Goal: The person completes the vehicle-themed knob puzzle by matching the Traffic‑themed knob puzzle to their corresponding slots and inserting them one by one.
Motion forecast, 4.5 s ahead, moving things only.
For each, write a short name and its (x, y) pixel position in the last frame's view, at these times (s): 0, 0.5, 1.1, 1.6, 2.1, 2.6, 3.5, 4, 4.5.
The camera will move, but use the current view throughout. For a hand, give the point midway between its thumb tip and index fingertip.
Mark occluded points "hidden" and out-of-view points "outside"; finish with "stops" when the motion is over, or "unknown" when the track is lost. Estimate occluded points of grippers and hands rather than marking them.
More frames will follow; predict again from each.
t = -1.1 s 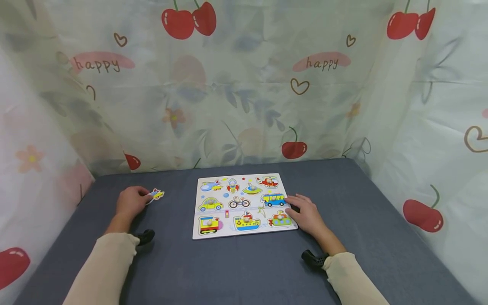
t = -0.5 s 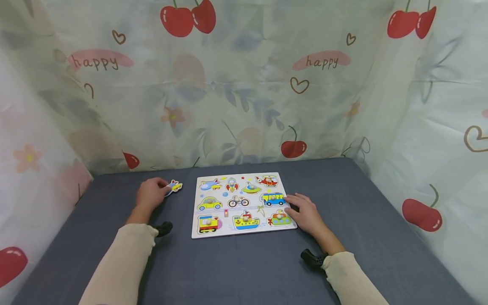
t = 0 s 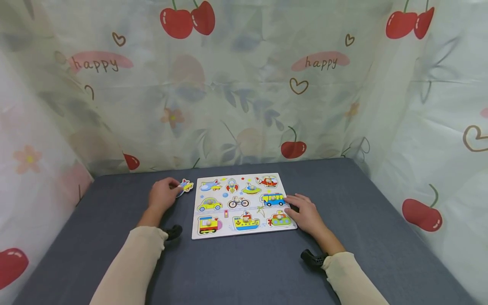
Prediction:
airplane puzzle piece: (185, 187) (194, 186) (201, 185) (206, 184) (211, 184) (213, 184) (214, 185) (213, 185) hidden
left hand: (182, 185) (192, 185) (199, 183) (203, 181) (209, 181) stops

